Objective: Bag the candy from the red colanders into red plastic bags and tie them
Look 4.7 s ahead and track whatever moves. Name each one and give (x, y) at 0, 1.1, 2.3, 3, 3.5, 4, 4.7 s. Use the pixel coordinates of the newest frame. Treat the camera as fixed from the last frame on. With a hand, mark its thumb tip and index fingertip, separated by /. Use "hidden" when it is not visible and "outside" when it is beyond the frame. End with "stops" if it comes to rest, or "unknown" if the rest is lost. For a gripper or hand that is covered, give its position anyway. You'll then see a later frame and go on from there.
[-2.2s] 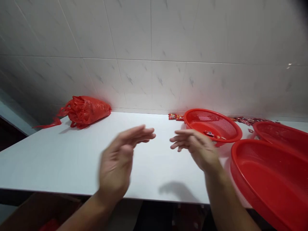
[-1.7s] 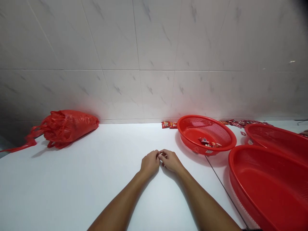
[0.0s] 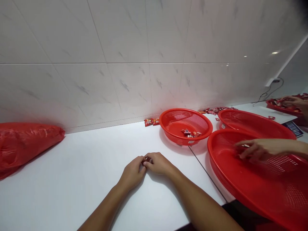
small red plastic bag: hidden hidden (91, 153) (151, 142) (157, 143) (154, 143) (147, 151)
small red plastic bag: hidden hidden hidden (141, 153) (121, 143) (115, 141) (104, 155)
small red plastic bag: hidden hidden (89, 132) (112, 135) stops
left hand: (144, 166)/(146, 167) (133, 160)/(135, 157) (108, 158)/(102, 157) (136, 162)/(131, 165) (105, 154)/(108, 152) (108, 152)/(95, 153) (135, 160)/(133, 153)
right hand: (146, 164)/(144, 163) (144, 174)/(144, 166) (143, 163)/(142, 154) (153, 144)/(152, 141) (165, 139)/(163, 139) (162, 140)/(159, 137) (155, 142)/(153, 142)

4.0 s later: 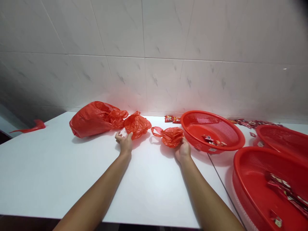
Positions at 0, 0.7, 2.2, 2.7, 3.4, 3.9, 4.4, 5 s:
small red plastic bag: (171, 137) (163, 142) (158, 145) (158, 144) (165, 142) (158, 146) (162, 152) (161, 142)
small red plastic bag: (137, 126) (125, 135) stops
left hand: (131, 133)/(122, 131) (151, 147)/(150, 140) (151, 148)/(149, 145) (150, 148)/(149, 145) (151, 149)/(155, 148) (157, 151)/(151, 152) (159, 160)/(156, 152) (153, 150)/(154, 142)
right hand: (180, 136)/(178, 132) (174, 136)/(171, 135) unknown

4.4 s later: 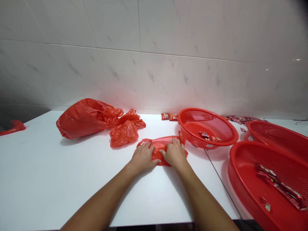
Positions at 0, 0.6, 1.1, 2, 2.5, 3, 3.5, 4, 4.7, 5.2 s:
small red plastic bag: (160, 150) (159, 141) (162, 138) (158, 147) (156, 153) (160, 149) (161, 146) (163, 146) (165, 150) (162, 152)
small red colander: (207, 128) (207, 128) (207, 128) (207, 128) (207, 128) (207, 128) (207, 128) (207, 128) (191, 113) (180, 112)
bunch of wrapped candies: (209, 137) (209, 137) (209, 137) (209, 137) (209, 137) (209, 137) (209, 137) (209, 137) (195, 126) (182, 128)
left hand: (158, 159)/(154, 151) (152, 148)/(153, 141) (159, 148)/(161, 146) (157, 156)/(157, 150) (153, 165)/(155, 145) (158, 158)/(164, 149) (156, 153)/(154, 145) (151, 151)/(152, 144) (156, 149)/(157, 144) (155, 160)/(160, 155)
right hand: (162, 149)/(167, 147) (164, 149)/(165, 146) (158, 157)/(161, 137) (163, 149)/(162, 144) (161, 149)/(160, 147) (159, 160)/(162, 139) (180, 133)/(184, 127) (216, 138)/(210, 143) (207, 135)/(200, 136) (190, 144)/(187, 143)

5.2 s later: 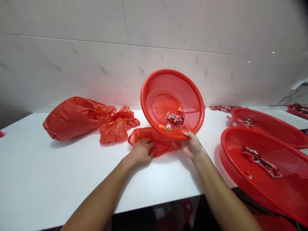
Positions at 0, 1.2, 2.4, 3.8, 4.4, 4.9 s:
small red plastic bag: (158, 144) (158, 145) (157, 139) (167, 128) (170, 141) (169, 151)
small red colander: (172, 104) (149, 110) (198, 112) stops
bunch of wrapped candies: (175, 119) (159, 141) (159, 141) hidden hidden hidden
left hand: (152, 152)/(156, 147) (153, 154)/(155, 134) (143, 136)/(138, 135) (145, 96)/(148, 97) (177, 116)/(182, 112) (162, 123)/(160, 117)
right hand: (183, 133)/(180, 132) (174, 132)/(175, 132) (180, 145)/(180, 142) (192, 97)/(183, 92) (158, 127)/(152, 122) (159, 112)/(157, 125)

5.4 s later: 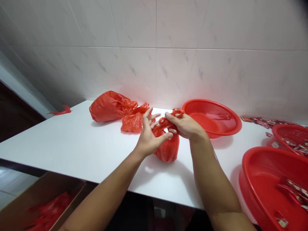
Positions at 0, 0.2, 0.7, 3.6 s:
small red plastic bag: (167, 144) (164, 146) (158, 148) hidden
small red plastic bag: (132, 123) (132, 123) (132, 123) (154, 131)
left hand: (172, 134)/(156, 110) (166, 135)/(165, 126) (155, 125)/(159, 131) (140, 129)/(141, 133)
right hand: (165, 113)/(165, 126) (162, 133)/(162, 135) (159, 127)/(157, 131) (173, 135)/(172, 136)

